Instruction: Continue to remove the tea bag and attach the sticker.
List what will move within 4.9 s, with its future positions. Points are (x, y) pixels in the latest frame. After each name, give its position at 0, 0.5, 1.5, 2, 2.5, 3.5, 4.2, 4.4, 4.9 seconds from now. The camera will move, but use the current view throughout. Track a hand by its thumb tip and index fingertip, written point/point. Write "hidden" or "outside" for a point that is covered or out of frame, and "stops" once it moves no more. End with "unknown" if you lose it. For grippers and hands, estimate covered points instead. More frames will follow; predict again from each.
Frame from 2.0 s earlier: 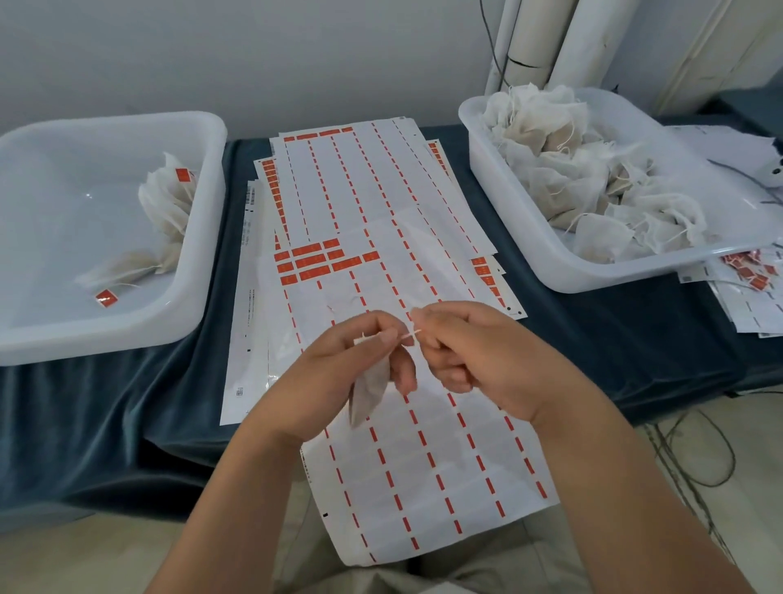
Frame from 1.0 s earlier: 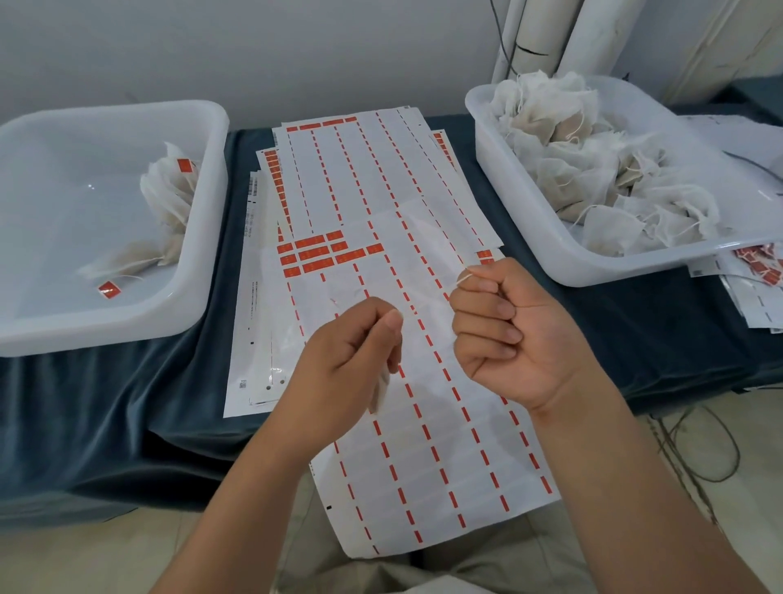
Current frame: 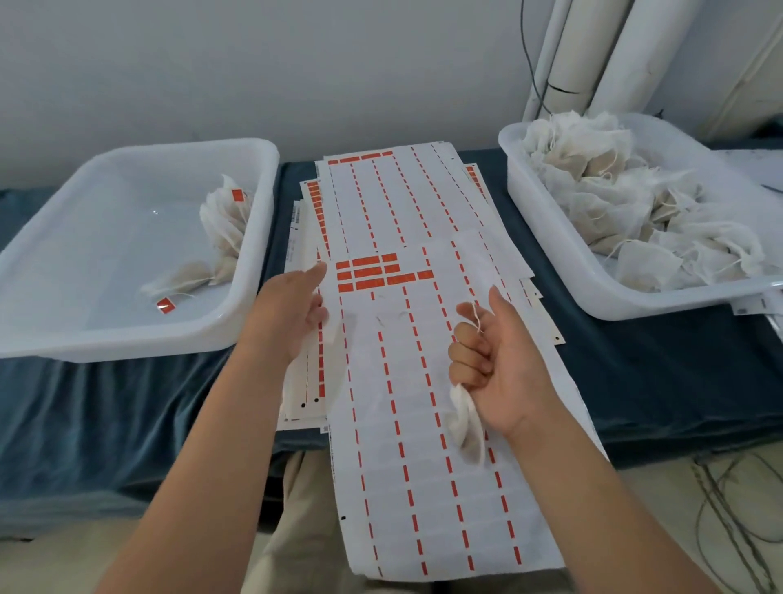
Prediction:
white sheet of red stickers: (434, 392) (435, 378) (443, 402) (441, 404) (435, 403) (450, 420) stops
white tea bag with string: (466, 425) (482, 430) (452, 404) (447, 378) (445, 381) (445, 403) (446, 407) (456, 412) (450, 435)
red sticker tag: (369, 283) (369, 283) hidden hidden hidden (419, 301) (415, 302) (434, 313) (451, 327)
left hand: (321, 263)/(300, 274) (351, 258)/(347, 254) (379, 304)/(395, 297) (387, 307)/(397, 310) (382, 306)/(398, 307) (404, 282)/(436, 311) (418, 302)/(433, 297) (446, 314)/(463, 309) (454, 324)/(462, 325)
right hand: (485, 291)/(460, 313) (496, 297)/(468, 319) (402, 288)/(390, 290) (409, 298)/(396, 306) (407, 294)/(403, 299) (435, 301)/(438, 322) (427, 345)/(418, 364) (437, 333)/(425, 347) (454, 293)/(453, 297)

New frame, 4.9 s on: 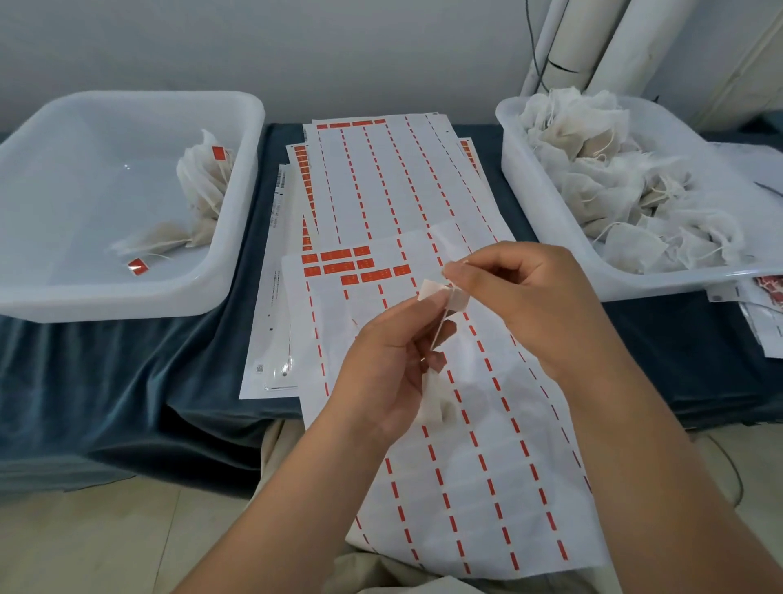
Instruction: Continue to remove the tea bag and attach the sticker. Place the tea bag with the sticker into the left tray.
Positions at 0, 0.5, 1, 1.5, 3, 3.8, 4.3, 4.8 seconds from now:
white tea bag with string: (436, 404) (438, 404) (441, 408) (431, 411) (419, 412) (405, 396) (280, 316) (189, 203)
red sticker tag: (443, 295) (431, 291) (446, 300) (443, 305) (422, 302) (433, 298) (294, 187) (164, 107)
left hand: (444, 295)/(452, 296) (436, 291)/(445, 292) (443, 300)/(462, 304) (443, 311)/(460, 313) (413, 299)/(428, 294) (422, 294)/(433, 294) (275, 187)/(290, 200) (163, 97)/(183, 116)
right hand: (447, 261)/(446, 266) (438, 265)/(437, 272) (439, 265)/(441, 282) (444, 269)/(447, 288) (427, 296)/(426, 323) (442, 293)/(433, 315) (419, 325)/(384, 345) (349, 314)/(340, 321)

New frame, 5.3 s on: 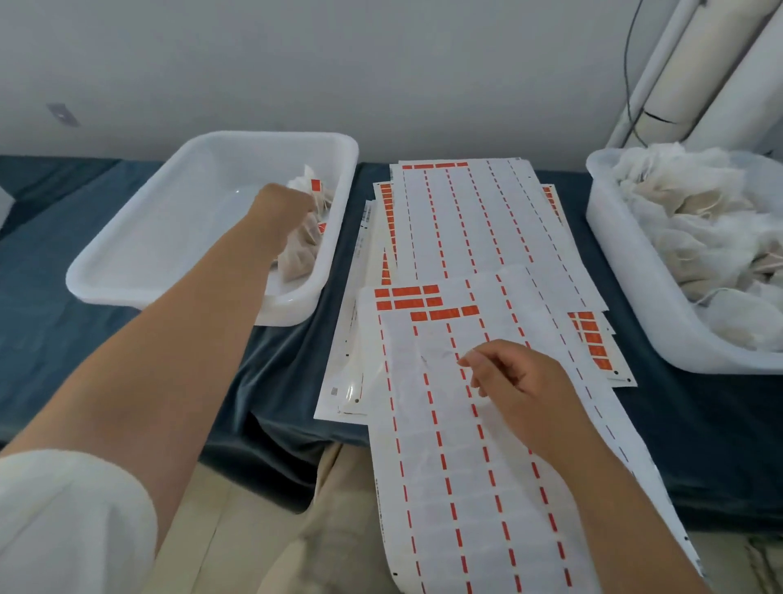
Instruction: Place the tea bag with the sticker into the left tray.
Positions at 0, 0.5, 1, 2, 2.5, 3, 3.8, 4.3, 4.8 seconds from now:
white tea bag with string: (740, 318) (741, 291) (742, 266) (535, 383) (494, 391) (501, 425) (526, 430) (527, 432) (533, 434)
left hand: (305, 208)/(305, 210) (329, 179)/(305, 204) (468, 270)/(454, 288) (552, 331)/(586, 364) (546, 360)/(556, 373) (530, 360)/(526, 406) (405, 284)/(382, 297) (440, 322)/(406, 283) (429, 310)/(428, 308)
right hand: (478, 358)/(462, 362) (708, 257)/(707, 255) (741, 240)/(773, 283) (563, 350)/(550, 352) (565, 365)/(571, 396) (586, 345)/(607, 377) (530, 328)/(517, 330) (527, 337)/(508, 345) (535, 336)/(517, 345)

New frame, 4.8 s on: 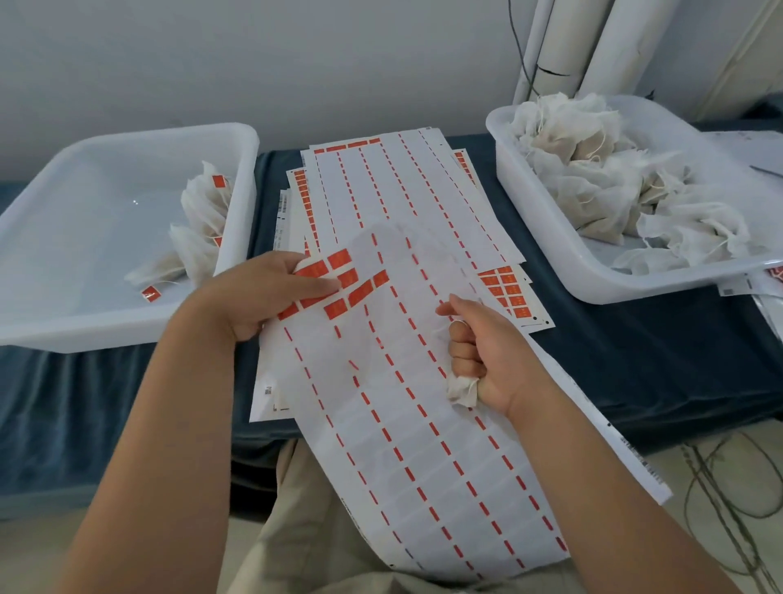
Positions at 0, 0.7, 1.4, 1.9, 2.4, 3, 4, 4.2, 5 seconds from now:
white sheet of red stickers: (431, 392) (438, 381) (432, 384) (428, 375) (424, 380) (417, 386) (425, 367) (422, 368) (410, 374)
left hand: (341, 291)/(345, 289) (361, 335)/(358, 299) (358, 337)/(356, 301) (352, 332)/(352, 302) (349, 330)/(358, 297) (360, 337)/(357, 296) (349, 317)/(340, 294) (360, 321)/(338, 293) (344, 311)/(337, 294)
right hand: (453, 298)/(437, 310) (376, 329)/(377, 326) (379, 340)/(372, 336) (374, 338)/(371, 331) (371, 337)/(371, 333) (371, 339)/(374, 336) (375, 309)/(382, 298) (382, 308)/(390, 289) (368, 318)/(376, 327)

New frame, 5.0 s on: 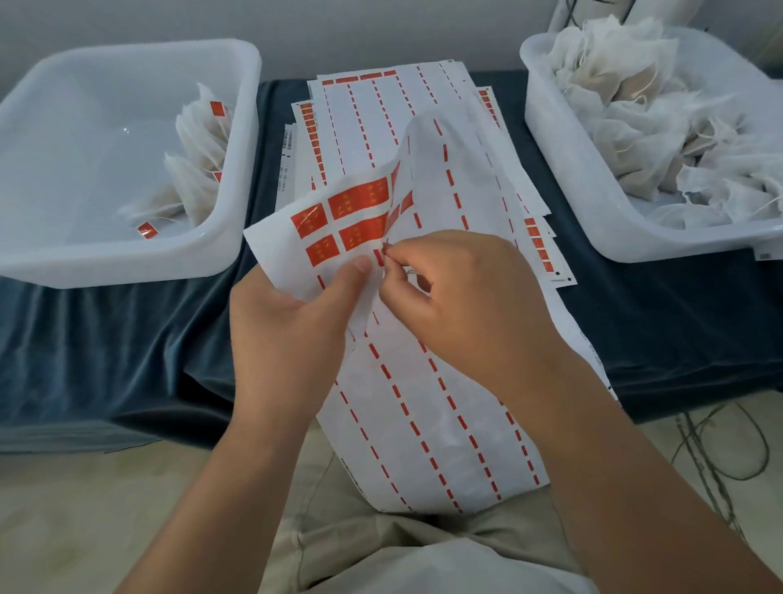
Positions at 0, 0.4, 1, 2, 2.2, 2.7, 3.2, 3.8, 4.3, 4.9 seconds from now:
white sheet of red stickers: (434, 318) (432, 321) (430, 336) (461, 340) stops
white tea bag with string: hidden hidden (478, 328) (453, 335) (445, 338) (426, 342) (406, 347) (415, 358) (405, 359) (401, 346)
red sticker tag: (391, 222) (395, 237) (466, 209) (396, 228) (422, 227) (448, 247) (460, 264) (445, 268) (454, 277) (441, 254)
left hand: (363, 247)/(358, 223) (354, 248)/(341, 227) (331, 218)/(262, 179) (396, 228)/(413, 228) (439, 235)/(461, 226) (444, 240)/(456, 253) (464, 261)/(464, 271) (439, 253)/(449, 259) (453, 273)/(452, 281) (431, 248)/(418, 216)
right hand: (387, 258)/(394, 270) (395, 245)/(394, 257) (476, 220)/(461, 223) (434, 267)/(420, 201) (443, 239)/(428, 220) (465, 220)/(465, 233) (458, 231)/(462, 245) (454, 235)/(450, 244) (455, 233)/(449, 241) (452, 243)/(444, 259)

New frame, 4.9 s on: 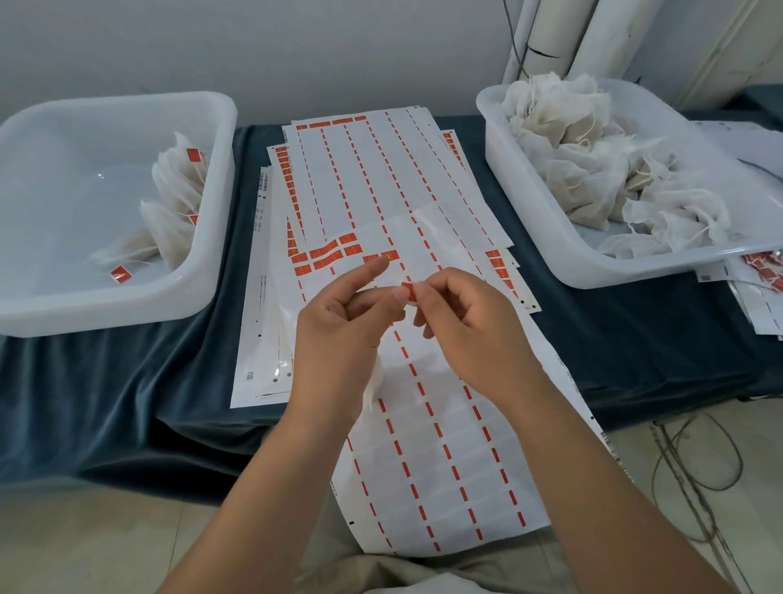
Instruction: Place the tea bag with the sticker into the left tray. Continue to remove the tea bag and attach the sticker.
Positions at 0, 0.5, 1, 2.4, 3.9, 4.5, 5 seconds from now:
white tea bag with string: (373, 382) (384, 379) (381, 378) (154, 266) stops
white tea bag with string: (631, 245) (631, 245) (631, 245) (631, 245) (433, 327) (414, 321) (407, 351)
left hand: (399, 286)/(385, 256) (398, 282)/(413, 286) (393, 284)/(406, 292) (159, 97)/(161, 103) (449, 294)/(477, 269) (413, 267)/(449, 278) (407, 285)/(417, 325)
right hand: (418, 281)/(411, 296) (415, 283)/(409, 300) (416, 287)/(403, 302) (590, 217)/(600, 205) (458, 268)/(431, 299) (445, 292)/(442, 305) (487, 290)/(520, 314)

